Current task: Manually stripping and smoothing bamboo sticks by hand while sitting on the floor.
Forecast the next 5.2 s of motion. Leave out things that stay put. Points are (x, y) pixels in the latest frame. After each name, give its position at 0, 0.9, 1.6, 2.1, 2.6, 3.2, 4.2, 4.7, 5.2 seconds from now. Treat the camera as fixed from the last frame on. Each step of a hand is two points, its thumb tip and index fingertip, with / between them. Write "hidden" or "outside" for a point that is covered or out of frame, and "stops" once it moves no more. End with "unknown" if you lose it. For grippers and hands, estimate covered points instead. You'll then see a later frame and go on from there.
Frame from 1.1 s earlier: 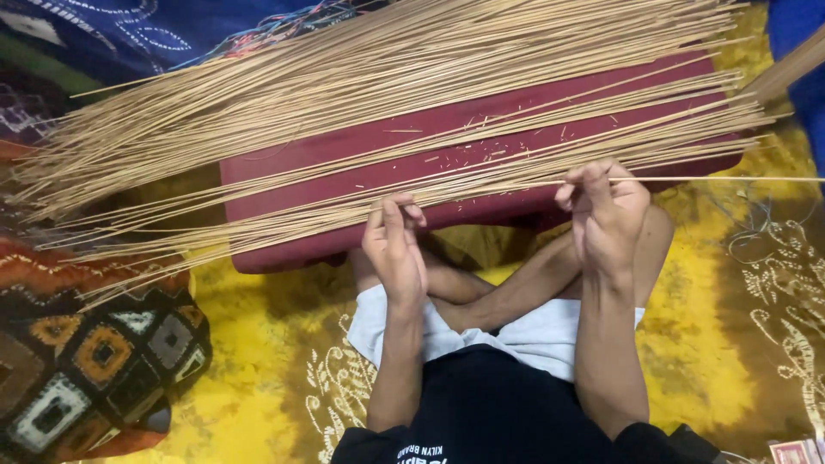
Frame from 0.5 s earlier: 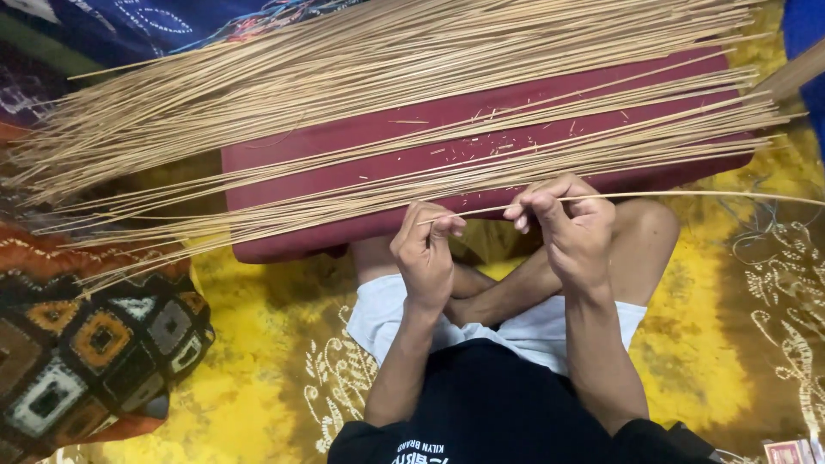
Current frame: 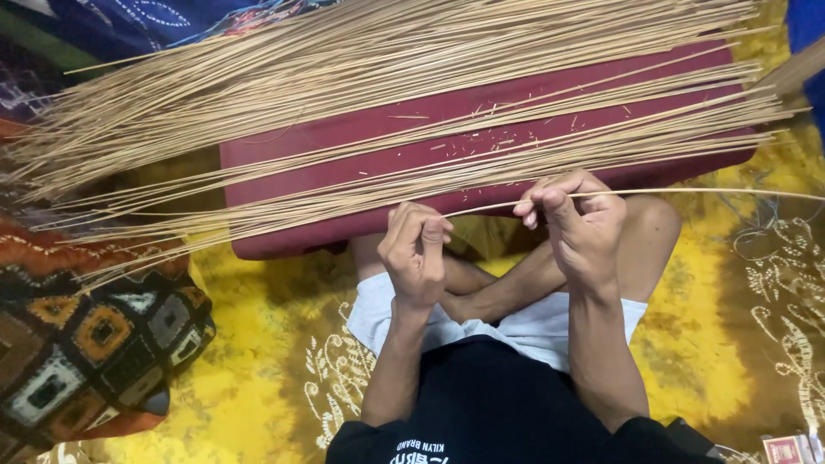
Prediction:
long thin bamboo stick: (621, 192) (627, 203) (620, 201) (623, 196) (610, 183) (599, 195) (576, 204) (562, 204) (552, 210)
left hand: (438, 214)/(454, 227) (453, 206)/(466, 213) (450, 211)/(470, 240) (485, 220)/(493, 219) (447, 212)/(459, 215) (465, 210)/(474, 209) (446, 206)/(460, 207) (428, 209)/(450, 210) (435, 212)/(459, 217)
right hand: (551, 192)/(540, 201) (532, 203)/(523, 212) (525, 203)/(516, 211) (509, 208)/(509, 219) (539, 185)/(518, 184) (525, 198)/(505, 202) (538, 199)/(517, 202) (540, 198)/(517, 202) (533, 205)/(513, 211)

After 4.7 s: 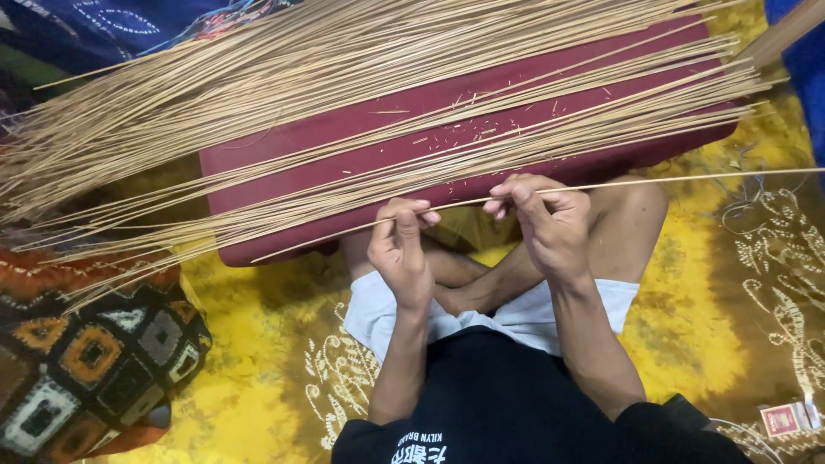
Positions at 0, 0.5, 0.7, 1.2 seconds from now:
long thin bamboo stick: (540, 192) (530, 198) stops
left hand: (406, 207)/(430, 206) (413, 209)/(439, 212) (424, 213)/(448, 235) (421, 214)/(442, 240)
right hand: (518, 187)/(496, 193) (512, 195)/(493, 202) (496, 208)/(481, 213) (490, 206)/(475, 211)

